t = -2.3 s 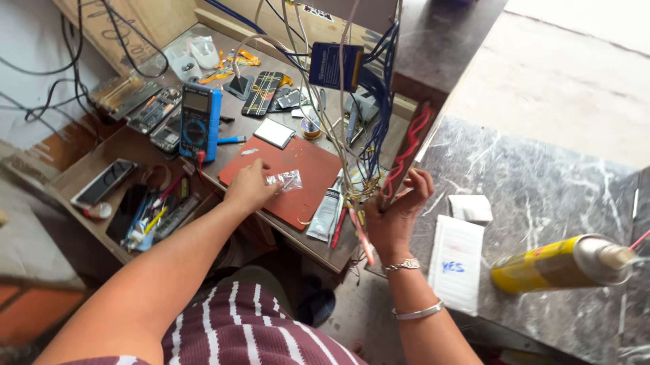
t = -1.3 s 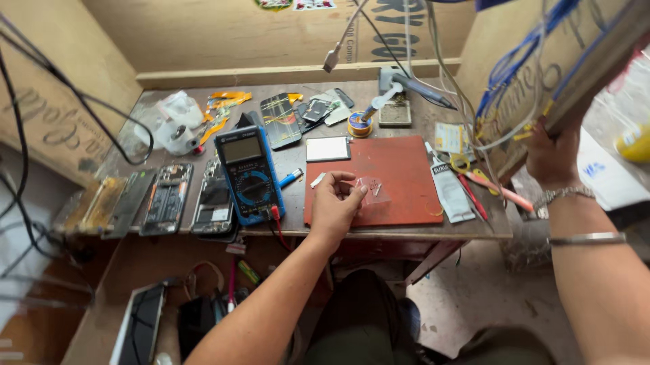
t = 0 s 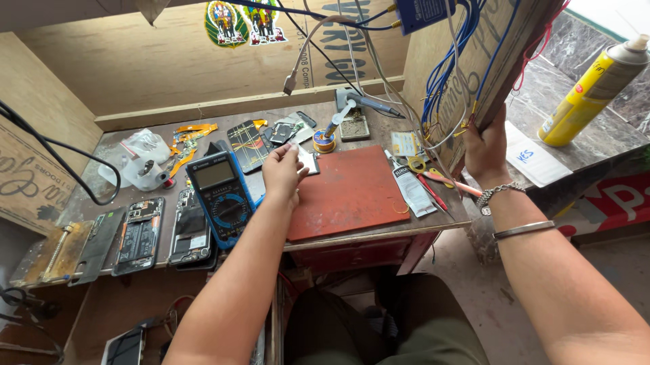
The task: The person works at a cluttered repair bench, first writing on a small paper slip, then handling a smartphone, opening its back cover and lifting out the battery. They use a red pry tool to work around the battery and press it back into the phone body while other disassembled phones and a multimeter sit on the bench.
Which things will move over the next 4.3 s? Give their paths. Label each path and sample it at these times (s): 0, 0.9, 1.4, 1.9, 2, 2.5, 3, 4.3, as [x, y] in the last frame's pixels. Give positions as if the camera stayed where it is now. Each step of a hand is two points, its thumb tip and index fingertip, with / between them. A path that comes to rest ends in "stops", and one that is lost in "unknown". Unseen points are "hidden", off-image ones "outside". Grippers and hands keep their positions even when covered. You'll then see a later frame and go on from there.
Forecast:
small clear plastic bag: [304, 158] [297, 138] stops
black smartphone: outside outside outside [177, 354] [203, 332] [366, 189] [335, 170] [328, 175]
left hand: [296, 144]/[294, 142] outside/[256, 355] outside/[163, 361] [208, 353]/[155, 343] [229, 336]/[180, 326] [349, 204]/[361, 177] [338, 175]/[334, 164] [333, 177]/[306, 157]
right hand: [464, 115]/[479, 90] [391, 187]/[397, 177] [354, 188]/[357, 178] [357, 191]/[360, 175] [360, 189]/[361, 176] [365, 197]/[364, 182] [337, 203]/[348, 178] [357, 197]/[351, 198]

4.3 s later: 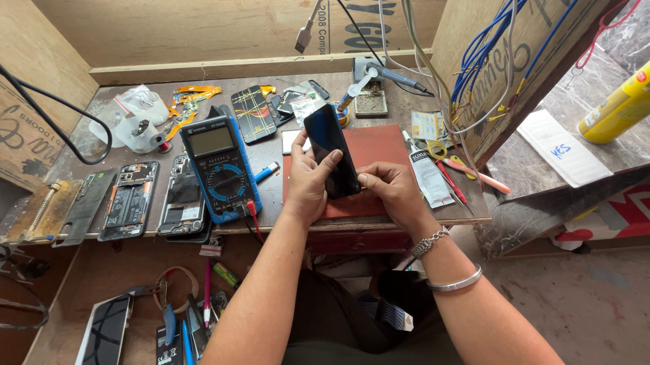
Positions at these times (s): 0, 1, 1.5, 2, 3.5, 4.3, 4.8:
left hand: [336, 154]/[310, 129] [341, 154]/[312, 125] [343, 154]/[311, 127] [346, 161]/[308, 120] stops
right hand: [361, 178]/[354, 178] [363, 177]/[357, 177] [365, 177]/[358, 178] [365, 172]/[361, 169] [376, 170]/[366, 161] [374, 167]/[364, 162] [381, 162]/[370, 160]

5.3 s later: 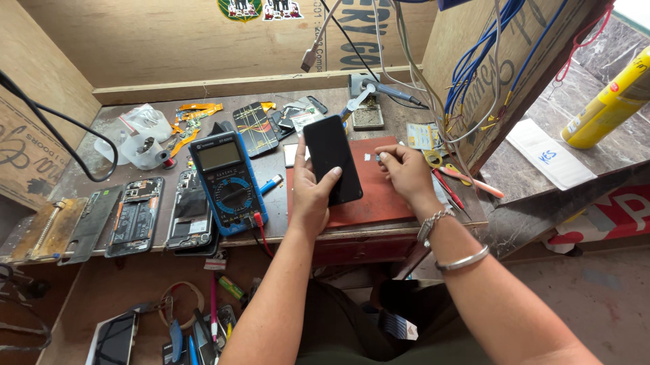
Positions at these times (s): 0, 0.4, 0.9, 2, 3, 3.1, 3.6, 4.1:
black smartphone: [332, 160] [352, 168] [348, 167] [331, 160] [333, 161] stops
left hand: [339, 171]/[305, 134] [359, 180]/[332, 130] [356, 178]/[326, 131] [348, 172]/[302, 135] [351, 174]/[305, 136] stops
right hand: [383, 154]/[376, 152] [381, 148]/[380, 145] [381, 144]/[383, 141] [365, 182]/[360, 177] [366, 183]/[362, 181] stops

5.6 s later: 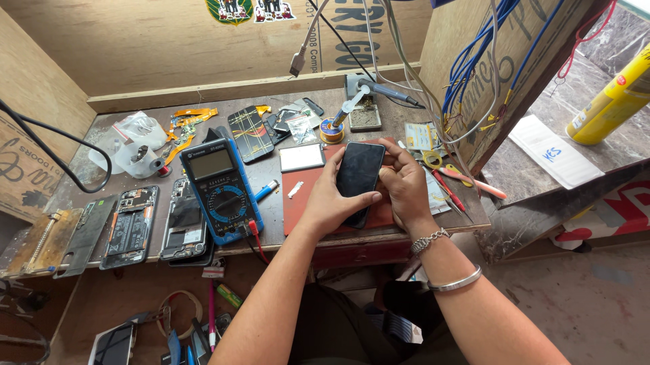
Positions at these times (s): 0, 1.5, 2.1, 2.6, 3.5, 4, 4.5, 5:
black smartphone: [357, 180] [369, 192] [356, 162] [352, 173] [363, 197] [360, 216] [360, 223] [361, 226]
left hand: [378, 198]/[344, 147] [378, 223]/[367, 154] [345, 175]/[318, 142] [337, 165]/[326, 156] [364, 179]/[338, 171] [335, 162]/[343, 171] [327, 161]/[342, 157] [329, 164]/[344, 158]
right hand: [380, 169]/[380, 143] [395, 157]/[378, 147] [401, 148]/[381, 120] [389, 151]/[381, 145] [397, 180]/[398, 182] [370, 204]/[378, 194] [345, 185]/[355, 176] [339, 171]/[351, 171]

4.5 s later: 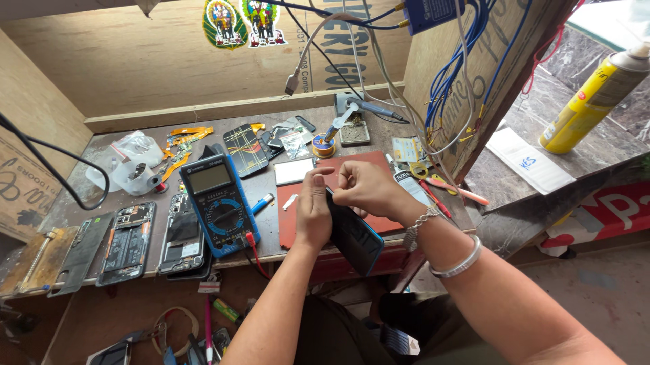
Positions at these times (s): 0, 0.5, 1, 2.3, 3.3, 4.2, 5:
black smartphone: [351, 234] [352, 237] [348, 225] [316, 174] [319, 174] stops
left hand: [318, 175]/[332, 171] [320, 178]/[334, 172] [315, 176]/[318, 171] [335, 185]/[294, 158] [337, 182]/[293, 159] [338, 185]/[293, 159] [338, 194]/[297, 158]
right hand: [336, 197]/[345, 189] [329, 184]/[341, 185] [359, 236]/[348, 222] [351, 203]/[345, 175] [351, 206]/[347, 178] [349, 206]/[350, 177] [354, 184]/[353, 167]

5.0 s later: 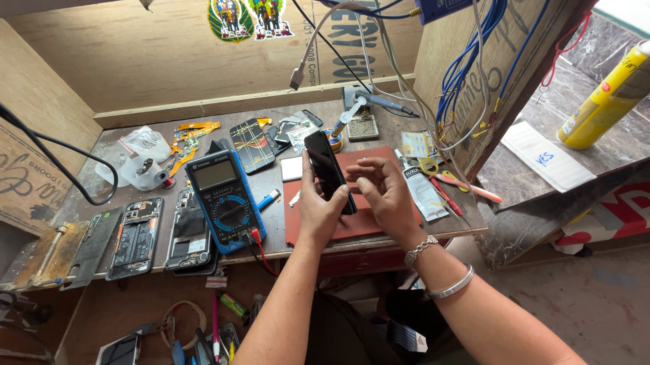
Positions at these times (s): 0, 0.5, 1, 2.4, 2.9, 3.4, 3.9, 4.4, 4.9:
black smartphone: [329, 172] [335, 173] [340, 173] [347, 175] [326, 171] [328, 173] [322, 172] [307, 172] [299, 178]
phone back cover: hidden hidden hidden hidden hidden [335, 174] [335, 169] [349, 172] [362, 187]
left hand: [345, 190]/[303, 153] [352, 194]/[309, 146] [354, 194]/[313, 148] [361, 203]/[329, 141] [341, 188]/[307, 145] [338, 188]/[317, 150] [321, 187]/[321, 148] [298, 183]/[318, 159] [289, 184]/[297, 155]
right hand: [360, 180]/[360, 162] [349, 144]/[337, 126] [348, 144]/[342, 133] [330, 135]/[339, 139] [364, 140]/[356, 143] [344, 213]/[340, 176] [353, 202]/[344, 174] [373, 190]/[362, 172] [389, 196]/[376, 187]

